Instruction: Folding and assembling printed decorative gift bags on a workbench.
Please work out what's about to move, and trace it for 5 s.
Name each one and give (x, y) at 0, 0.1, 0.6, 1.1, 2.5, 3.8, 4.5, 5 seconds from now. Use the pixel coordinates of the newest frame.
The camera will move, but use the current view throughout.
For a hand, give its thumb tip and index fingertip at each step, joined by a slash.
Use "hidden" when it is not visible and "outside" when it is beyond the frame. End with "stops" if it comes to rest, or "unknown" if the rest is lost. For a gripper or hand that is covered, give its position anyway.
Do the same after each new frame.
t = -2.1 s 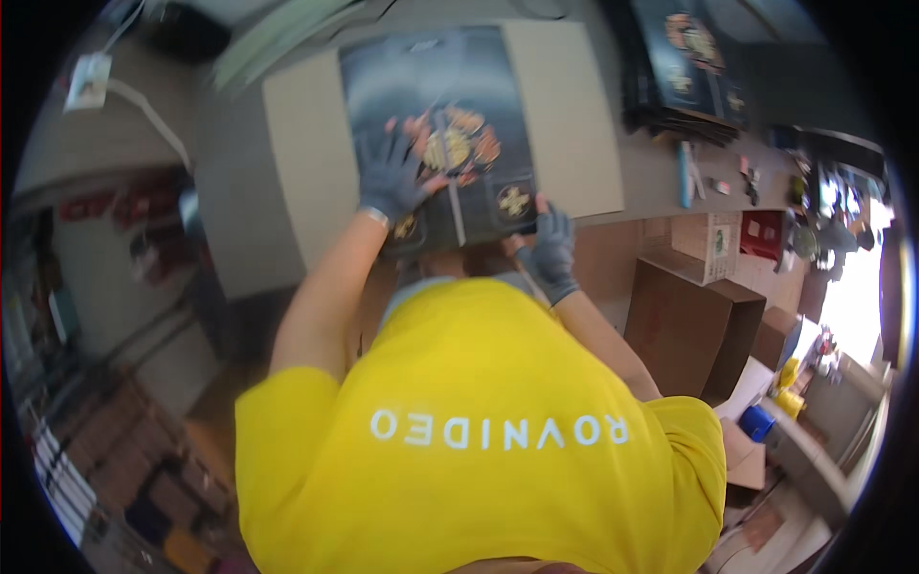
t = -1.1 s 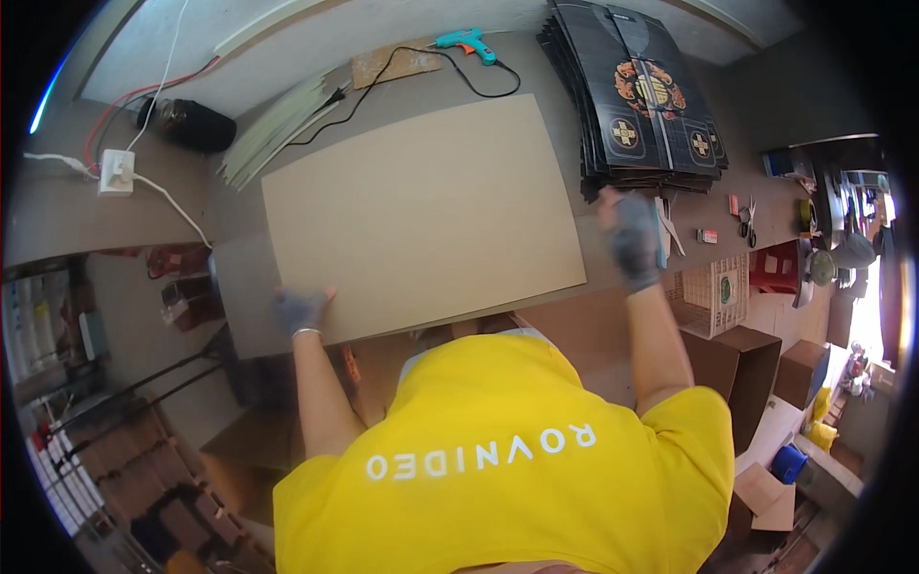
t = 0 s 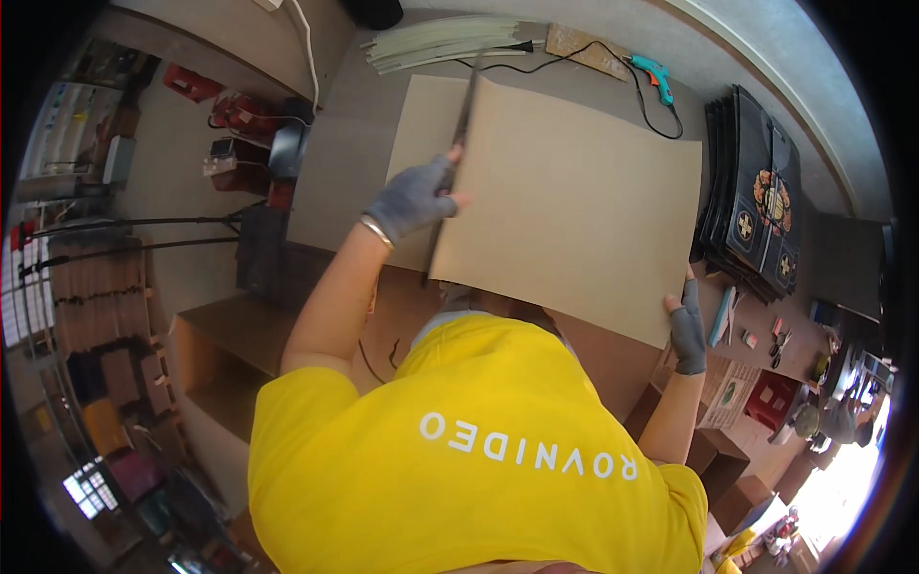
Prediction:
black printed paper gift bag: (553, 201) (553, 204) (550, 199) (529, 207) (523, 201) (526, 198) (525, 197) (533, 196)
left hand: (458, 205)/(452, 156) (494, 210)/(494, 160) (502, 250)/(525, 184) (498, 249)/(523, 173) (518, 224)/(522, 163) unknown
right hand: (669, 295)/(679, 260) (672, 288)/(682, 252) (658, 233)/(656, 200) (547, 216)/(563, 179) (530, 225)/(546, 183) (528, 222)/(549, 181) (531, 220)/(549, 182) (552, 188)/(582, 154)

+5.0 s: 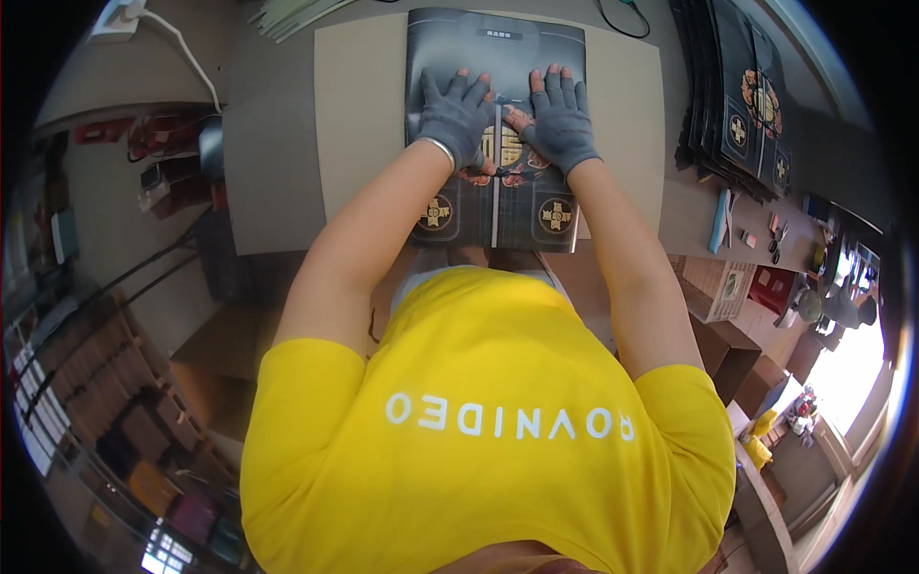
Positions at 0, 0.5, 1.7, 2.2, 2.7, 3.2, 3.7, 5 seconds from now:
black printed paper gift bag: (497, 135) (491, 143) (496, 134) (501, 140) (497, 135) (510, 135) stops
left hand: (490, 170)/(489, 89) (484, 175)/(483, 96) (467, 84)/(462, 34) (479, 122)/(463, 63) (488, 247)/(468, 179) (486, 247)/(458, 172) (492, 253)/(467, 176) (501, 253)/(480, 192)
right hand: (511, 111)/(539, 68) (537, 22)/outside (494, 131)/(505, 96) (499, 124)/(506, 92) (485, 151)/(483, 135) (592, 180)/(591, 156) (486, 187)/(506, 196) (363, 153)/(338, 124)

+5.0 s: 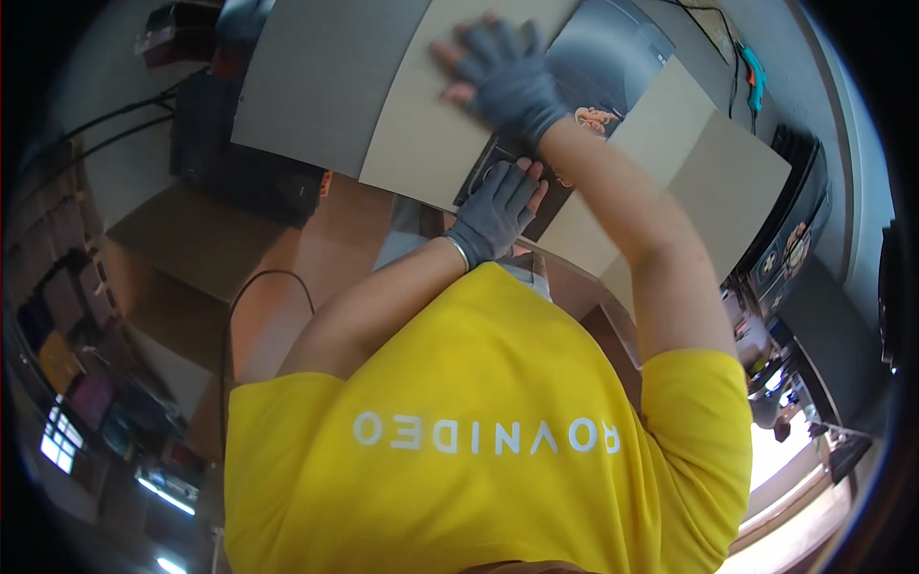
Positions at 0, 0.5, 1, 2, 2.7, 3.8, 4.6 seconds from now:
black printed paper gift bag: (603, 158) (615, 157) (616, 155) (597, 148) (593, 146) (591, 149) (593, 140)
left hand: (525, 251)/(541, 188) (537, 252)/(553, 186) (545, 238)/(568, 207) (579, 138)/(614, 104) (558, 169)/(603, 100) (543, 184)/(604, 114) (554, 198)/(601, 116)
right hand: (451, 87)/(443, 41) (528, 4)/outside (380, 248)/(343, 216) (548, 182)/(607, 141) (550, 190)/(599, 142) (556, 186)/(596, 143) (608, 142)/(659, 136)

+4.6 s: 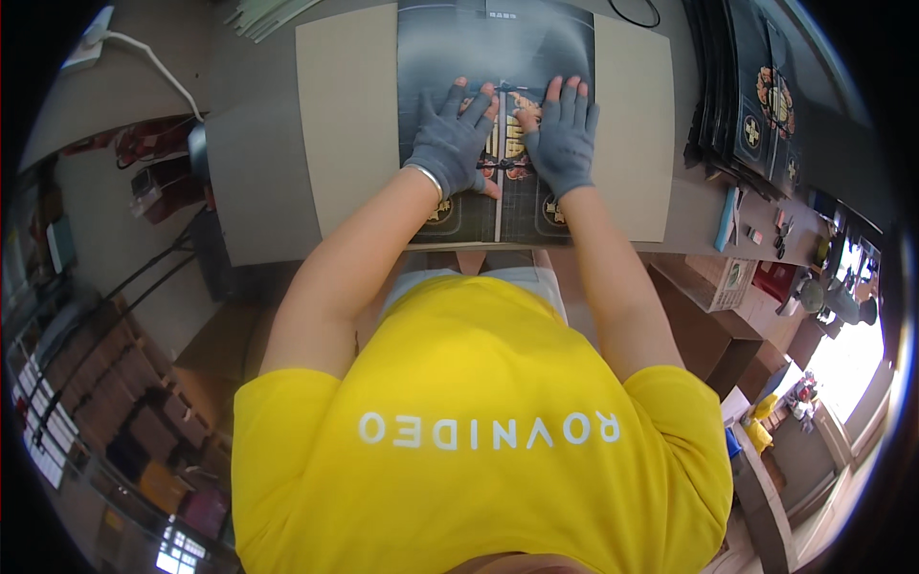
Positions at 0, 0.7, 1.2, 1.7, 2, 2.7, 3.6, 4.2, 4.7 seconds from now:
left hand: (495, 194)/(491, 99) (492, 204)/(490, 107) (489, 196)/(488, 99) (488, 188)/(490, 92) (485, 188)/(482, 88) (481, 191)/(484, 94) (477, 190)/(475, 95) (380, 150)/(378, 135) (391, 169)/(391, 176)
right hand: (518, 115)/(558, 78) outside (548, 92)/(593, 63) (577, 167)/(616, 146) (502, 174)/(547, 138) (496, 152)/(515, 114) (524, 176)/(530, 123) (578, 279)/(591, 263) (565, 195)/(571, 193)

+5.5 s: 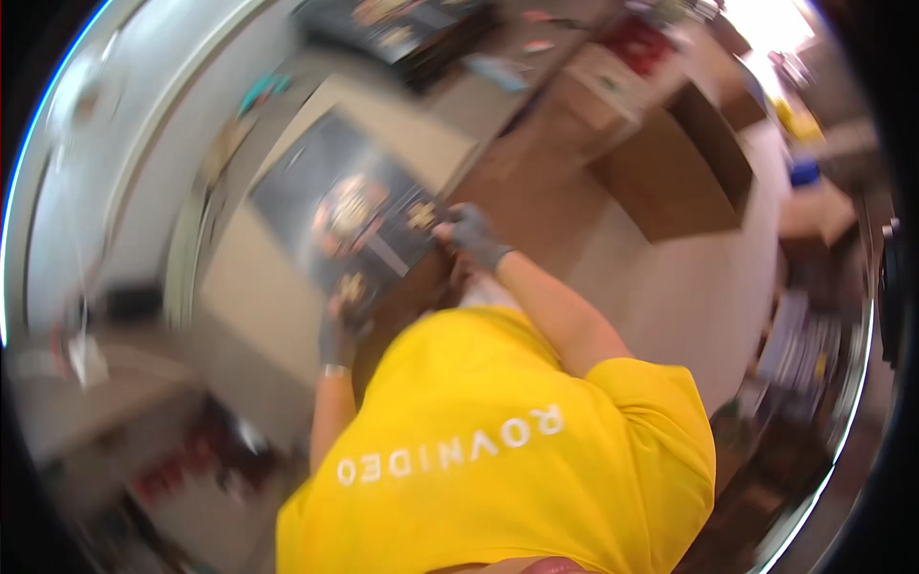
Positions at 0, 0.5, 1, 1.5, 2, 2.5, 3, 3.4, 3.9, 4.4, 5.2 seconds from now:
black printed paper gift bag: (349, 212) (349, 213) (346, 216) (333, 197) (382, 8) stops
black printed paper gift bag: (266, 294) (266, 294) (266, 294) (266, 294) (266, 294) (305, 205) (294, 218) (275, 241) (270, 236) (280, 234) (295, 241)
left hand: (342, 301)/(347, 291) (361, 320)/(355, 299) (367, 319)/(358, 300) (366, 301)/(373, 292) (335, 305)/(313, 303) (323, 372)/(292, 395) (303, 380)/(296, 400) (266, 356)/(246, 348) (311, 263)/(285, 252) (348, 294)/(301, 245) unknown
right hand: (436, 228)/(440, 218) (446, 228)/(453, 214) (453, 223)/(456, 216) (439, 196)/(437, 200) (450, 21)/(457, 29) (427, 159)/(425, 130) (428, 138)/(419, 139) (438, 140)/(425, 128) (413, 115)/(402, 115) (393, 104)/(382, 109) (374, 110)/(365, 108)

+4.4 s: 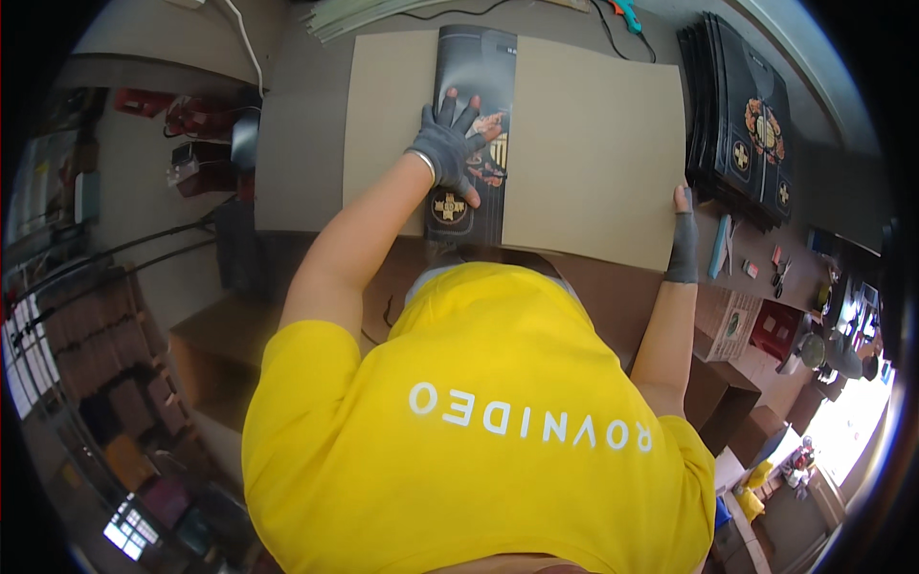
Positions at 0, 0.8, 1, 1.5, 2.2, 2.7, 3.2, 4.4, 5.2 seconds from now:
black printed paper gift bag: (531, 143) (521, 153) (521, 146) (504, 131) (497, 121) (489, 133) (484, 138) (499, 113) (527, 98)
right hand: (680, 185)/(668, 166) (673, 173)/(666, 153) (686, 175)/(655, 145) (508, 162)/(524, 108) (512, 155)/(518, 114) (516, 155)/(519, 115) (516, 151)/(518, 111) (511, 155)/(517, 114) (529, 80)/(558, 45)

